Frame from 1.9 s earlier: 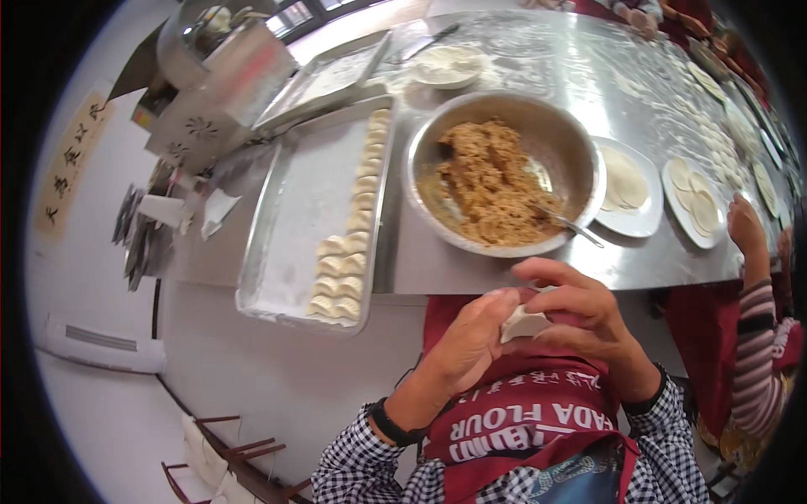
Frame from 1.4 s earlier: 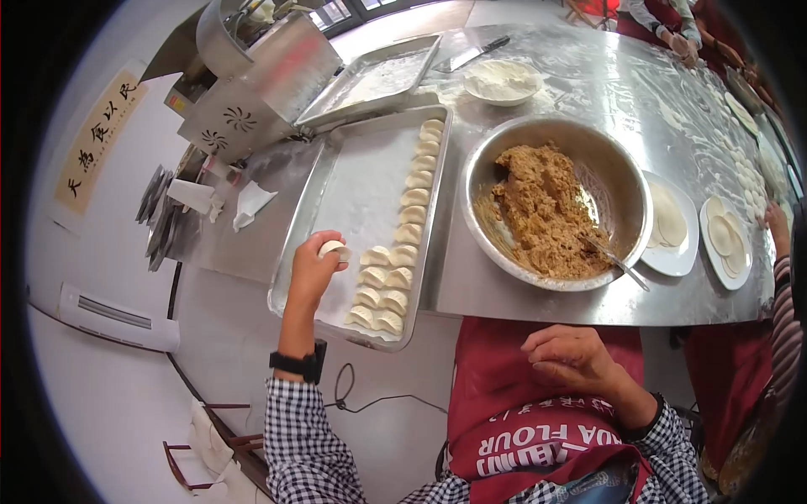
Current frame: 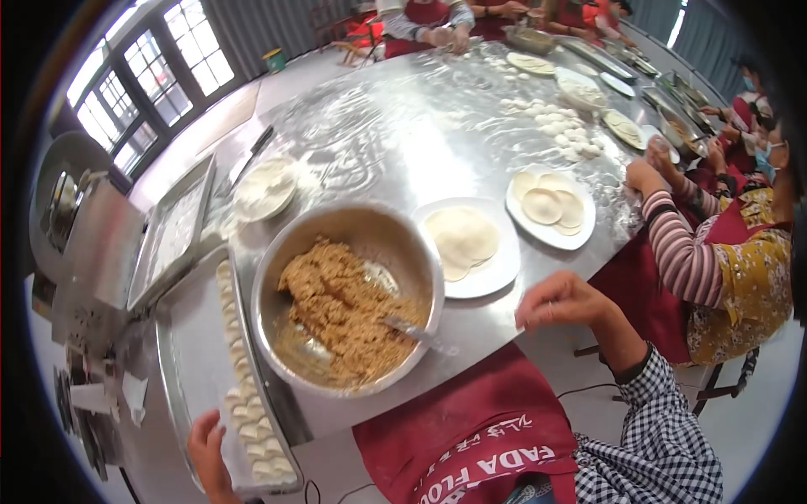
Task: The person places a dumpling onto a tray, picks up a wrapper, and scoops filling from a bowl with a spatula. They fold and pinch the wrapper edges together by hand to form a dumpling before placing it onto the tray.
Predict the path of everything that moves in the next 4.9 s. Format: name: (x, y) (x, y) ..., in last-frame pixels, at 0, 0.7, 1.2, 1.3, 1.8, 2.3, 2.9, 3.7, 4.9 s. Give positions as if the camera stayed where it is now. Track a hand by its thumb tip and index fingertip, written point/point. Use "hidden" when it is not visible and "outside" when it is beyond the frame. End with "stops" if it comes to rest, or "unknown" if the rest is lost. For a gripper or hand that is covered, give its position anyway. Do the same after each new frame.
round dumpling wrapper: hidden (457, 238) (480, 363) (455, 387) (431, 410) (409, 423) (392, 429) (384, 421) (343, 394)
flat metal spatula: (420, 335) (420, 335) (420, 335) (420, 335) (420, 335) (407, 333) (411, 277) (423, 321) (383, 393)
left hand: (217, 430)/(213, 415) (394, 444)/(396, 428) (438, 404)/(438, 384) (439, 402)/(441, 382) (436, 408)/(432, 394) (404, 425)/(402, 406) (383, 428)/(384, 415) (363, 418)/(373, 404) (311, 395)/(331, 369)
right hand: (532, 321)/(524, 323) (474, 230)/(469, 223) (476, 343)/(466, 338) (461, 368)/(449, 360) (445, 394)/(437, 384) (432, 355)/(417, 348) (409, 277)/(403, 271) (428, 308)/(423, 308) (437, 411)/(427, 404)

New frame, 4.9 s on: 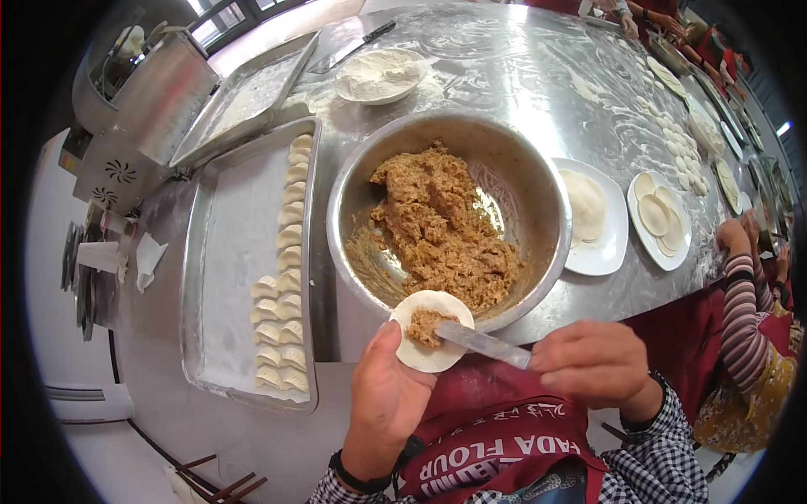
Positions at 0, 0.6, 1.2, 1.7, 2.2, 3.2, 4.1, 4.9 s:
round dumpling wrapper: (430, 331) (429, 352) (416, 368) (423, 356) (417, 363) (504, 422) (505, 450) (505, 451)
flat metal spatula: (493, 348) (524, 326) (484, 312) (509, 319) (488, 378) (531, 307) stops
left hand: (392, 322)/(422, 295) (387, 336)/(417, 321) (380, 355)/(400, 345) (388, 342)/(411, 322) (382, 351)/(413, 333) (486, 416)/(499, 377) (522, 446)/(512, 416) (519, 442)/(507, 410)
right hand: (548, 389)/(546, 378) (575, 309)/(561, 303) (505, 318)/(501, 308) (555, 311)/(545, 305) (540, 399)/(534, 389) (526, 441)/(536, 424) (532, 449)/(546, 433) (525, 450)/(547, 431)

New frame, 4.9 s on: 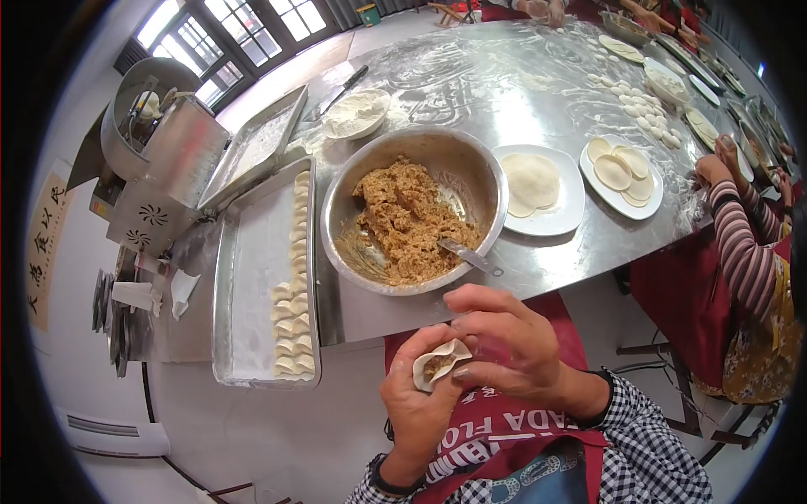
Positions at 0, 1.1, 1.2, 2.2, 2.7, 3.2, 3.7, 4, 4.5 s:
round dumpling wrapper: (440, 365) (440, 370) (446, 368) (452, 364) (445, 357) (450, 361) (448, 353) (461, 350) (451, 347)

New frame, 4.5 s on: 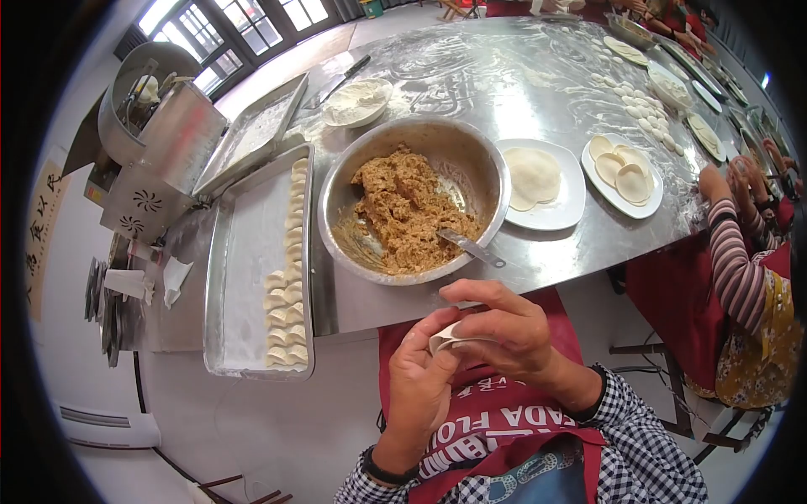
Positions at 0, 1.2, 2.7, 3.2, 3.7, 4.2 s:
round dumpling wrapper: (451, 339) (453, 345) (465, 336) (455, 333) (471, 349) (474, 350)
left hand: (458, 345)/(449, 310) (461, 347)/(451, 314) (464, 346)/(446, 307) (455, 338)/(451, 307) (461, 348)/(446, 303) (453, 340)/(469, 315)

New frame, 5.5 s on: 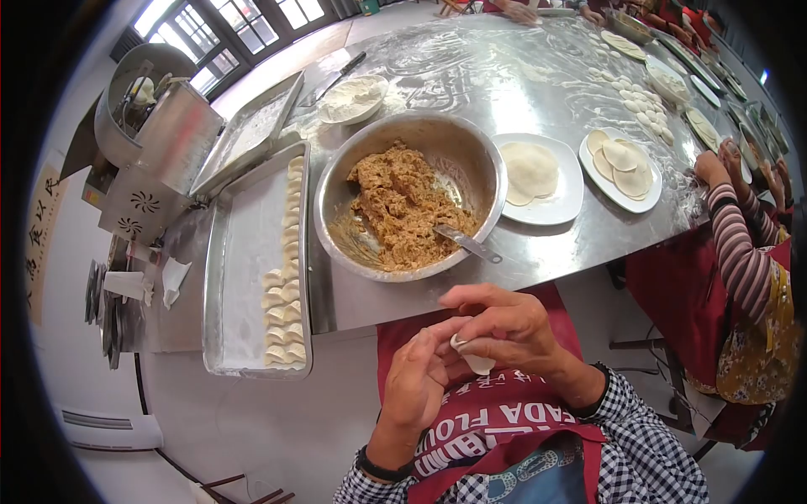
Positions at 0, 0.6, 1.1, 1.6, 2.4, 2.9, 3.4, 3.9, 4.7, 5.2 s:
round dumpling wrapper: (472, 354) (473, 345) (470, 353) (467, 339) (458, 337) (450, 333) (437, 339) (434, 339) (437, 342) (438, 352)
left hand: (420, 329)/(466, 319) (427, 332)/(463, 318) (430, 329)/(463, 316) (444, 333)/(460, 312) (440, 330)/(460, 307) (426, 321)/(448, 296) (404, 312)/(436, 284) (394, 319)/(430, 300) (401, 323)/(435, 308) (415, 326)/(441, 316)
right hand: (465, 347)/(462, 336) (460, 354)/(457, 338) (462, 356)/(455, 340) (459, 349)/(453, 333) (461, 344)/(458, 328) (455, 337)/(451, 322) (435, 335)/(431, 312) (434, 366)/(428, 314) (434, 350)/(431, 332) (444, 369)/(434, 343)

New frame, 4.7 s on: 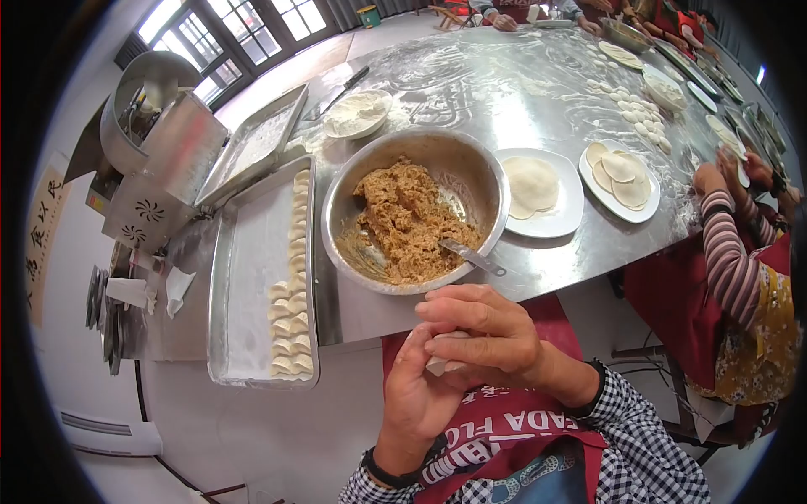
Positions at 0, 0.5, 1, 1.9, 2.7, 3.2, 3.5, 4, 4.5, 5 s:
round dumpling wrapper: (445, 352) (447, 361) (465, 351) hidden (482, 367) (470, 346) (466, 344) (459, 351) (452, 350) (446, 351)
left hand: (411, 333)/(443, 319) (424, 336)/(449, 327) (432, 328)/(477, 311) (456, 329)/(490, 317) (454, 333)/(490, 323) (431, 320)/(480, 308) (422, 315)/(471, 302) (411, 316)/(460, 297) (411, 313)/(457, 294) (409, 315)/(451, 294)
right hand: (443, 359)/(440, 342) (452, 377)/(443, 352) (467, 371)/(464, 359) (476, 380)/(471, 367) (481, 384)/(472, 368) (475, 360)/(469, 342) (463, 351)/(459, 332) (454, 349)/(456, 327) (456, 345)/(453, 323) (451, 347)/(447, 322)

